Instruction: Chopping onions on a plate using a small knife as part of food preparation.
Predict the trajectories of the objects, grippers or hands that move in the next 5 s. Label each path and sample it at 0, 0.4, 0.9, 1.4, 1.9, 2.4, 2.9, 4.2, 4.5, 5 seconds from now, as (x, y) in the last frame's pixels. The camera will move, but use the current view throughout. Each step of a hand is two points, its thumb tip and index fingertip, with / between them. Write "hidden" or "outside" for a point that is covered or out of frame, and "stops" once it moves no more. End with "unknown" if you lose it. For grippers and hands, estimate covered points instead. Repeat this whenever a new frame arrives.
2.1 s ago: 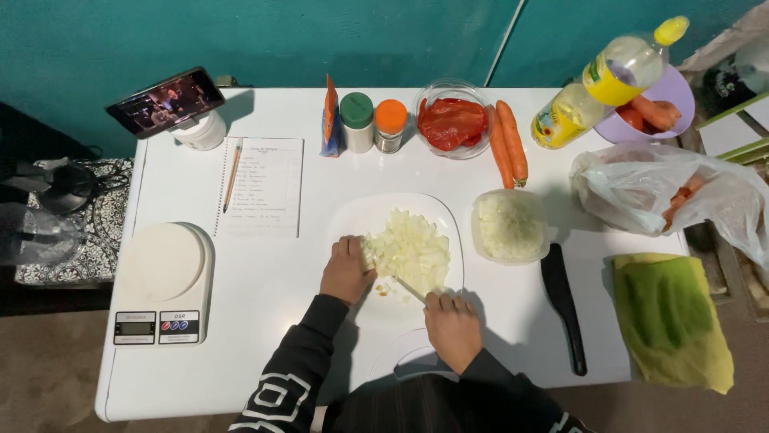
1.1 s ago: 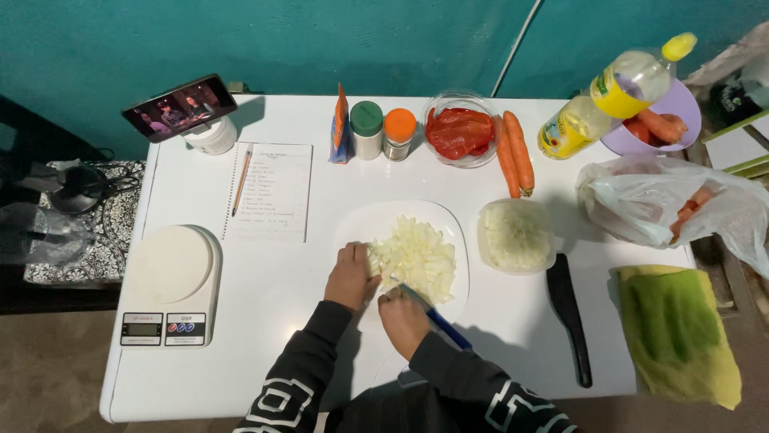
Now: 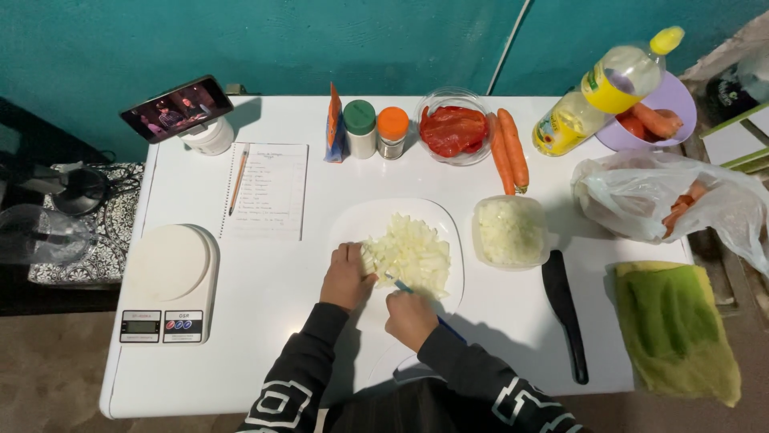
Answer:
small blue-handled knife: (430, 313) (430, 313) (430, 313) (430, 313) (430, 313) (439, 305) (427, 298) (379, 287) (384, 294) (389, 298)
left hand: (375, 278)/(360, 244) (373, 276)/(360, 245) (370, 275)/(358, 248) (371, 276)/(355, 248) (371, 276)/(356, 246) (369, 277)/(357, 249) (372, 278)/(359, 252) (365, 286)/(357, 261) stops
right hand: (398, 314)/(399, 313) (400, 299)/(404, 296) (683, 230)/(677, 236) (696, 198)/(713, 209) (446, 311)/(457, 304) (439, 320)/(447, 313) (433, 301)/(432, 287) (399, 313)/(385, 275) (406, 322)/(390, 284) (421, 328)/(405, 290)

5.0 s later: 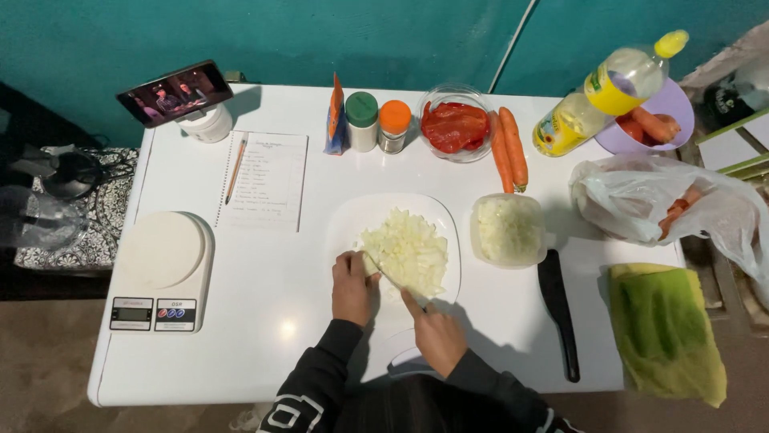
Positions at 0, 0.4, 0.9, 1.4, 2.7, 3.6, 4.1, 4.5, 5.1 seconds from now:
small blue-handled knife: (402, 292) (390, 283) (387, 286) (385, 280) (391, 285) (390, 283) (386, 282) (402, 295) (386, 282)
right hand: (424, 323)/(409, 285) (398, 307)/(387, 269) (398, 315)/(385, 272) (387, 296)/(381, 261) (401, 309)/(389, 272) (399, 305)/(386, 268) (401, 311)/(389, 274) (425, 335)/(410, 299) (399, 309)/(388, 276)

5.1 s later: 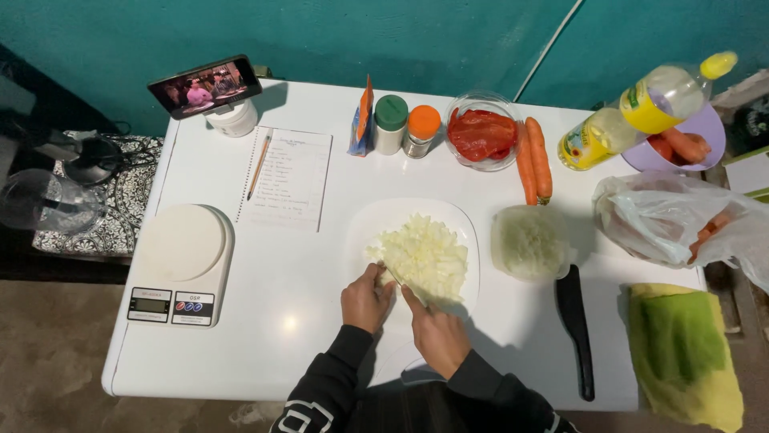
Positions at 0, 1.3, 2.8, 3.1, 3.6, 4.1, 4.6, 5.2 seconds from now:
right hand: (418, 316)/(408, 282) (418, 321)/(408, 285) (417, 318)/(406, 285) (429, 334)/(418, 300) (410, 319)/(398, 281) (417, 323)/(403, 287) (420, 325)/(407, 292) (423, 320)/(404, 286)

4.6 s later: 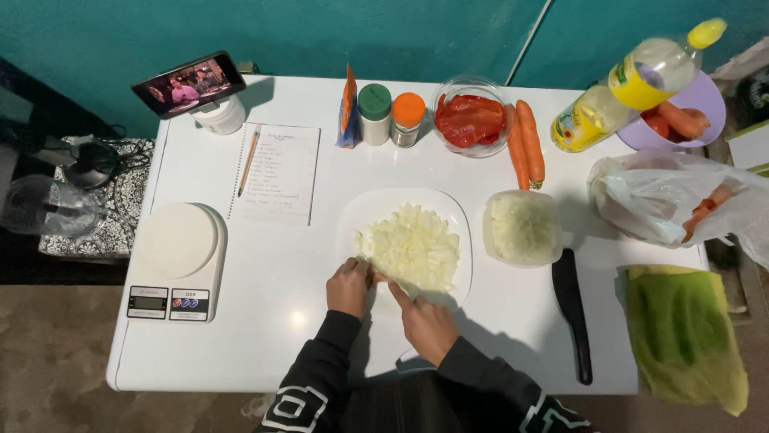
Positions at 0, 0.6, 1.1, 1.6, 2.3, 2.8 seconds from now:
onion chunk: (370, 268) (370, 267) (369, 267) (364, 265) (363, 241) (358, 250)
left hand: (376, 272)/(365, 272) (373, 274)/(366, 271) (374, 278)/(367, 277) (372, 276)/(369, 274) (354, 254)/(364, 238) (357, 266)/(357, 262)
right hand: (410, 313)/(396, 281) (414, 308)/(394, 275) (411, 310)/(397, 278) (404, 305)/(384, 273) (425, 329)/(407, 293) (391, 316)/(388, 276)

